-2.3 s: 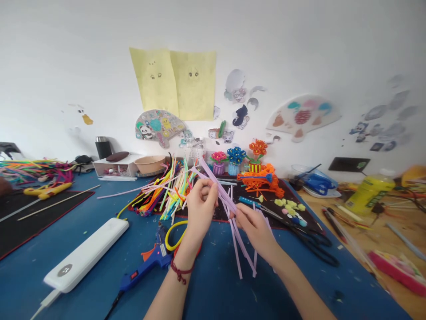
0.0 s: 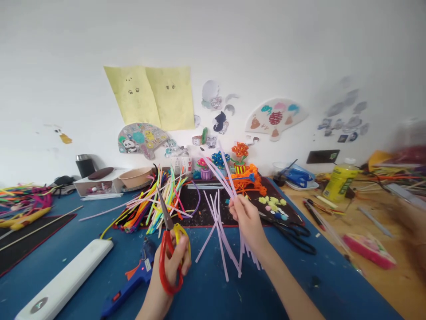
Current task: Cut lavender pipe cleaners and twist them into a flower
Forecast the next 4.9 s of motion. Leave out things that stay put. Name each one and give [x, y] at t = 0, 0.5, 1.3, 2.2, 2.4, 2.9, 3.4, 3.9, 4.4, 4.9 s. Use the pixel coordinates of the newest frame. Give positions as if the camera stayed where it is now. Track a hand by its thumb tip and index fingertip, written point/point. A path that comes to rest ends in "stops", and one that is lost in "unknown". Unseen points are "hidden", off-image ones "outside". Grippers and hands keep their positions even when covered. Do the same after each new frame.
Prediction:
scissors with red and yellow handles: [170, 242] [197, 247] [199, 245] [204, 240] [209, 236] [159, 230] [156, 236] [158, 239] [164, 238] [171, 238]
bunch of lavender pipe cleaners: [228, 188] [224, 190] [212, 204] [216, 200] [219, 216] [215, 235] [210, 234] [209, 223] [226, 218] [258, 221]
left hand: [184, 238]/[186, 244] [205, 255]/[194, 239] [209, 250]/[199, 240] [212, 241]/[199, 246] [221, 240]/[204, 241] [172, 219]/[172, 234] [178, 225]/[175, 237] [180, 228]/[178, 235] [183, 227]/[181, 235] [189, 229]/[183, 248]
right hand: [235, 198]/[230, 210] [232, 199]/[229, 211] [221, 211]/[224, 223] [226, 208]/[228, 222] [234, 204]/[236, 219] [215, 222]/[220, 227] [205, 229]/[209, 223] [198, 225]/[204, 221] [222, 206]/[224, 212] [250, 206]/[253, 200]

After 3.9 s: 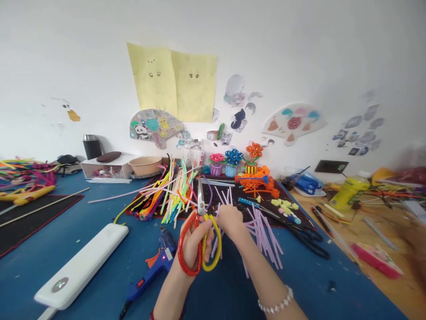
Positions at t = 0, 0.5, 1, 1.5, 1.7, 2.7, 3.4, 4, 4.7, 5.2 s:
scissors with red and yellow handles: [200, 227] [203, 227] [209, 227] [206, 232] [210, 228] [208, 232] [210, 234] [204, 244] stops
bunch of lavender pipe cleaners: [224, 218] [247, 214] [275, 221] [271, 223] stops
bunch of lavender pipe cleaners: [234, 228] [234, 228] [234, 228] [235, 224] [235, 222] [235, 225] [238, 224] [237, 215] [242, 212] [242, 209]
left hand: [213, 219]/[207, 226] [214, 218]/[209, 226] [220, 221]/[213, 239] [216, 222]/[208, 231] [207, 228]/[202, 232] [206, 232]/[200, 231] [205, 236]/[203, 236] [232, 210]/[226, 214] [244, 202]/[239, 207] [248, 201]/[243, 204]
right hand: [214, 219]/[218, 215] [241, 202]/[245, 208] [267, 205]/[268, 200] [230, 219]/[226, 217] [227, 220]/[223, 222] [234, 220]/[237, 224] [239, 223]/[241, 229] [239, 210]/[240, 216] [242, 203]/[239, 211] [240, 209]/[238, 214]

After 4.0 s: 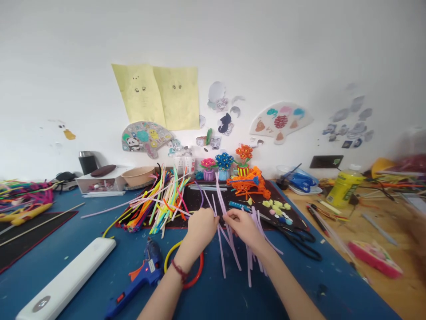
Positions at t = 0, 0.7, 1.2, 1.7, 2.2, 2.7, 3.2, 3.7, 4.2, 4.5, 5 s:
bunch of lavender pipe cleaners: [223, 222] [224, 219] [222, 216] [215, 214] [220, 224] [230, 246] [230, 253] [232, 251] [233, 252] [236, 254] [238, 254]
left hand: [217, 218]/[212, 221] [226, 208]/[223, 214] [228, 208]/[225, 210] [219, 196]/[222, 206] [224, 202]/[224, 211] [226, 204]/[227, 217] [219, 198]/[223, 208] [220, 200]/[221, 214] [217, 198]/[219, 211] [214, 197]/[218, 208] [213, 197]/[213, 211]
right hand: [224, 217]/[225, 223] [223, 210]/[223, 218] [220, 216]/[221, 222] [212, 235]/[215, 244] [218, 220]/[224, 241] [219, 219]/[214, 234] [217, 219]/[215, 232] [220, 216]/[219, 232] [219, 217]/[221, 232] [218, 219]/[223, 234] [219, 220]/[224, 237]

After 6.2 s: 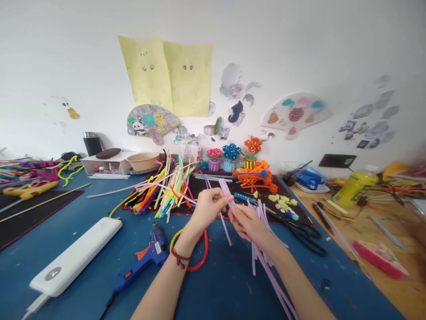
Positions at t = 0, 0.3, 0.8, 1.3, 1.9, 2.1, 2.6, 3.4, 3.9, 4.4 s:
bunch of lavender pipe cleaners: [252, 244] [253, 244] [252, 242] [239, 220] [231, 211] [244, 225] [234, 213] [249, 197] [299, 193] [265, 194]
short lavender pipe cleaner piece: hidden hidden hidden hidden hidden hidden hidden hidden [252, 246] [242, 249]
left hand: [235, 198]/[225, 206] [234, 197]/[225, 206] [239, 202]/[231, 208] [223, 189]/[217, 195] [212, 184]/[207, 188] [226, 192]/[221, 195] [215, 185]/[211, 189] [226, 199]/[224, 204] [247, 223]/[241, 225] [245, 227]/[243, 230]
right hand: [230, 205]/[233, 221] [230, 205]/[234, 222] [230, 207]/[236, 224] [229, 208]/[233, 224] [229, 207]/[225, 219] [230, 205]/[225, 215] [228, 207]/[230, 222] [249, 195]/[248, 207] [294, 186]/[297, 198] [265, 190]/[265, 200]

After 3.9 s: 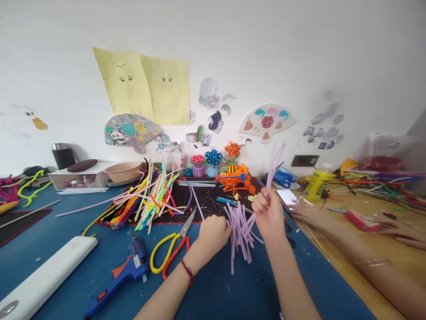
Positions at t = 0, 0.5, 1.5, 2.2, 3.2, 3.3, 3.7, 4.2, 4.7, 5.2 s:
bunch of lavender pipe cleaners: [266, 194] [239, 197] [212, 201] [205, 206] stops
short lavender pipe cleaner piece: [232, 248] [223, 253] [194, 195] [190, 194] stops
left hand: [228, 226]/[223, 229] [226, 230]/[224, 234] [192, 188]/[188, 189] [184, 185]/[182, 188] stops
right hand: [262, 188]/[265, 198] [239, 194]/[239, 202] [216, 207]/[219, 220] [211, 211]/[214, 224] stops

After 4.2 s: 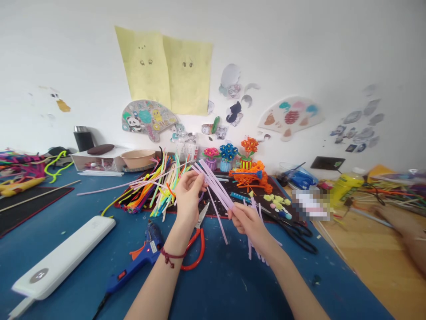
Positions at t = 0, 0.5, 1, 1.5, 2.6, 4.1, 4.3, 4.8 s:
scissors with red and yellow handles: [194, 236] [194, 236] [194, 236] [194, 236] [194, 236] [203, 235] [209, 238] [214, 237]
bunch of lavender pipe cleaners: [226, 200] [225, 199] [226, 200] [258, 197] [231, 199] [243, 187] [236, 193] [228, 200]
short lavender pipe cleaner piece: [208, 184] [207, 184] [207, 184] [245, 216] hidden hidden hidden hidden
left hand: [206, 176]/[201, 175] [206, 176]/[201, 176] [206, 175]/[200, 176] [243, 209]/[241, 205] [236, 198]/[233, 204] [215, 239]/[207, 233] [217, 242]/[210, 241] [223, 239]/[215, 245]
right hand: [231, 206]/[232, 220] [230, 206]/[230, 220] [229, 207]/[231, 220] [254, 194]/[255, 207] [235, 203]/[239, 219] [249, 196]/[247, 210] [243, 199]/[241, 214] [235, 207]/[234, 221]

